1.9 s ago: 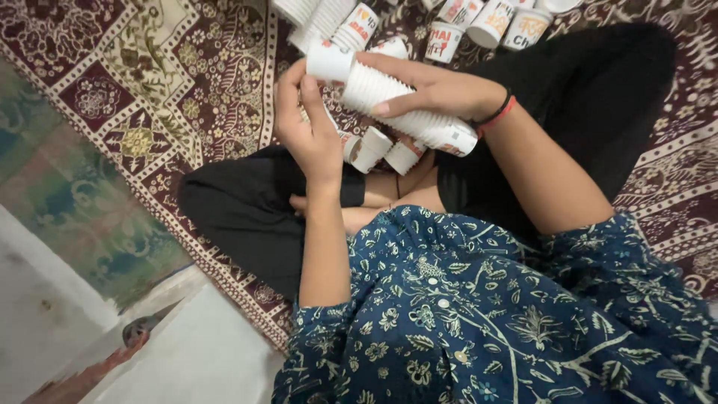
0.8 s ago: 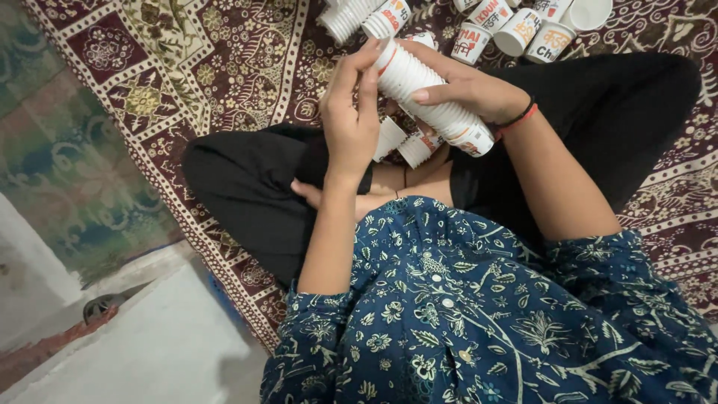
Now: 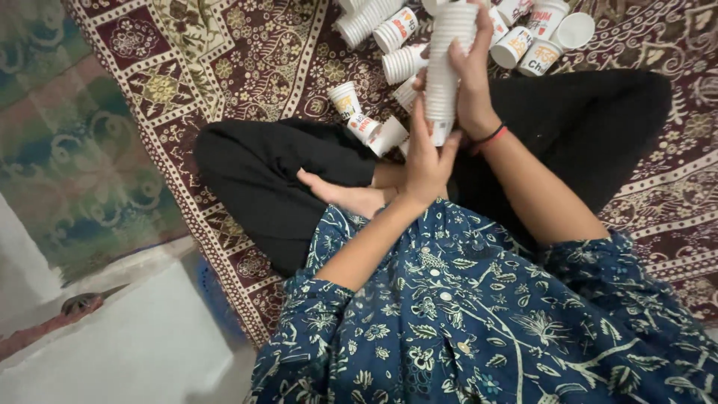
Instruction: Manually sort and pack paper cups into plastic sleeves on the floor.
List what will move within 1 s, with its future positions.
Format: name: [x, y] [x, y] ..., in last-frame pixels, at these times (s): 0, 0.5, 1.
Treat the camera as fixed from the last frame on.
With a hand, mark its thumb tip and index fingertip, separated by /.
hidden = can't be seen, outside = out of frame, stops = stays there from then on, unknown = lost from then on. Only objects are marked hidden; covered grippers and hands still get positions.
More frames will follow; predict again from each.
tall stack of paper cups: [447, 70] [451, 118] [439, 97]
left hand: [461, 133]/[417, 94] [456, 158]/[424, 102] [451, 126]/[418, 63]
right hand: [458, 40]/outside [448, 122]/[486, 77] [432, 134]/[477, 63]

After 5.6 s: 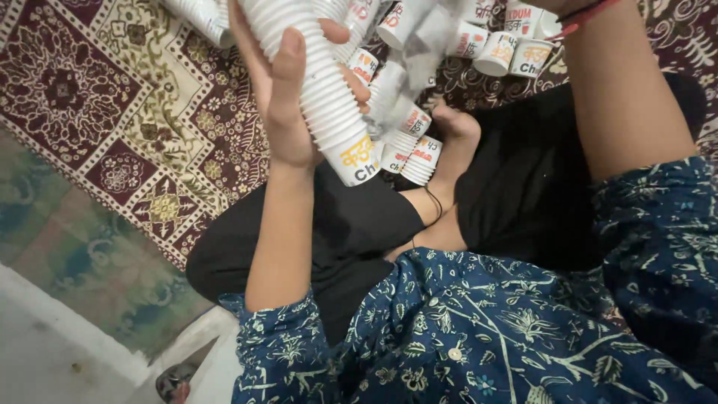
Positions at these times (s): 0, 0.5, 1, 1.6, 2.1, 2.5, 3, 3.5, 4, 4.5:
tall stack of paper cups: [314, 79] [342, 87] [264, 77] [285, 65] [268, 79] [290, 77] [284, 76] [298, 69] [290, 69] [314, 71]
clear plastic sleeve: hidden [371, 40] [387, 67] [414, 113] [415, 130] [398, 127] [401, 139] [400, 148] [403, 149] [406, 156]
left hand: [291, 41]/outside [313, 41]/[283, 6] [213, 45]/[160, 19] [222, 50]/[166, 53] [195, 67]/[155, 54] [215, 57]/[180, 47] [208, 67]/[161, 61] [275, 57]/[174, 69] [298, 61]/[188, 66] [344, 79]/[228, 59]

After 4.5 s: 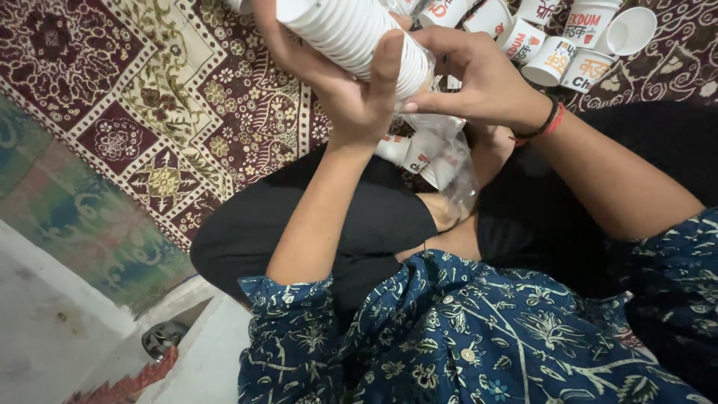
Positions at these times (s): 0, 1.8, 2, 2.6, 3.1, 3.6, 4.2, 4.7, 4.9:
tall stack of paper cups: [357, 39] [429, 25] [419, 29] [454, 54] [465, 60] [463, 57] [454, 69] [431, 48] [426, 40]
clear plastic sleeve: [440, 146] [409, 89] [408, 70] [441, 111] [471, 136] [479, 120] [477, 149] [449, 103] [447, 93]
left hand: [389, 52]/[264, 13] [453, 56]/[411, 2] [450, 47]/outside [445, 32]/[438, 6] [437, 47]/[424, 44] [440, 64]/[425, 31] [427, 43]/[411, 37] [419, 39]/[393, 36] [411, 26]/[383, 17]
right hand: [410, 111]/[391, 53] outside outside outside outside/[436, 5] outside/[427, 17] [433, 41]/[412, 41] [424, 85]/[399, 20] [414, 88]/[400, 12]

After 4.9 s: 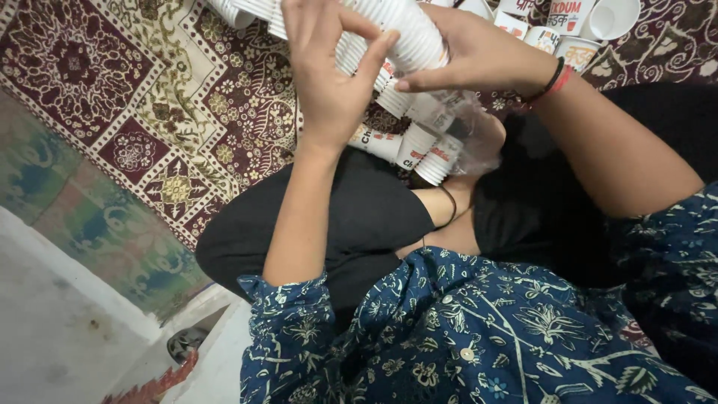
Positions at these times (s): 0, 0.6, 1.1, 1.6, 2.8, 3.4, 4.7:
tall stack of paper cups: [413, 45] [436, 59] [452, 84] [422, 39] [422, 46] [399, 58] [407, 24]
clear plastic sleeve: [438, 95] [463, 102] [463, 101] [431, 50] [416, 64] [394, 63] [404, 29]
left hand: [395, 33]/[367, 26] [403, 40]/[402, 4] [440, 80]/[427, 26] [389, 38]/[375, 7] [391, 41]/[395, 46] [370, 35]/[369, 38] [409, 42]/[399, 28]
right hand: [405, 92]/[387, 19] [400, 73]/[399, 7] [438, 30]/[409, 17] [415, 90]/[397, 7] [403, 78]/[421, 15] [402, 87]/[405, 57] [411, 66]/outside

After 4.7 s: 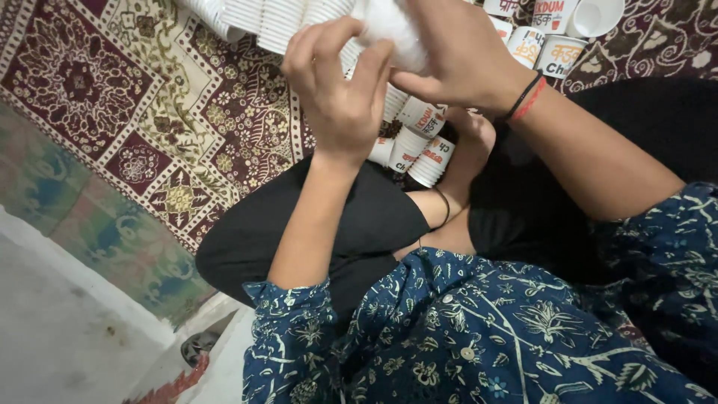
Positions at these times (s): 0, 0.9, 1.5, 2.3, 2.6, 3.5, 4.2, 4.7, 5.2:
tall stack of paper cups: [395, 31] [410, 49] [409, 63] [437, 80] [442, 80] [433, 81] [432, 64] [431, 63] [413, 86]
clear plastic sleeve: [393, 36] [408, 52] [407, 66] [433, 83] [438, 83] [428, 81] [423, 60] [427, 59] [409, 79]
left hand: [397, 50]/[387, 36] [388, 63]/[381, 59] [399, 86]/[378, 75] [351, 62]/[335, 51] [354, 75]/[342, 68] [430, 100]/[389, 19] [378, 65]/[368, 41] [400, 76]/[379, 58] [393, 106]/[365, 101]
right hand: [402, 71]/[405, 5] [403, 87]/[405, 5] [410, 89]/[384, 26] [417, 120]/[385, 40] [429, 126]/[381, 34] [411, 116]/[379, 24] [414, 100]/[387, 24] unknown

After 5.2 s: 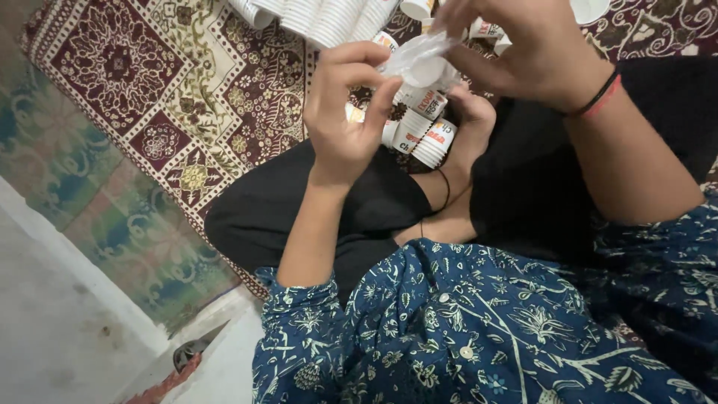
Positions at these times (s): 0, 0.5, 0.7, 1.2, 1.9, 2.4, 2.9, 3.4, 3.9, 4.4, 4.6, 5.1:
tall stack of paper cups: [424, 67] [425, 73] [425, 76] [439, 47] [400, 41] [407, 34] stops
clear plastic sleeve: [421, 59] [416, 68] [418, 67] [437, 44] [394, 39] [405, 33] stops
printed paper cup: [384, 45] [384, 45] [384, 45] [384, 45] [384, 45] [384, 45] [384, 45] [237, 131] hidden hidden hidden outside
left hand: [409, 80]/[380, 73] [406, 74]/[394, 60] [395, 64]/[387, 56] [399, 62]/[417, 35] [405, 98]/[397, 65] [381, 119]/[361, 89] [397, 118]/[378, 82] [332, 102]/[322, 77] [372, 88]/[339, 65] [363, 71]/[349, 44] [364, 56]/[354, 38] [362, 35]/[359, 22]
right hand: [453, 56]/[470, 48] [436, 65]/[450, 41] [436, 57]/[458, 43] [432, 69]/[445, 32] [421, 94]/[411, 13] [401, 123]/[379, 85] [394, 126]/[366, 60] [397, 118]/[395, 86] [390, 87]/[404, 69] [385, 82]/[359, 35] [386, 62]/[363, 12] [376, 16]/outside

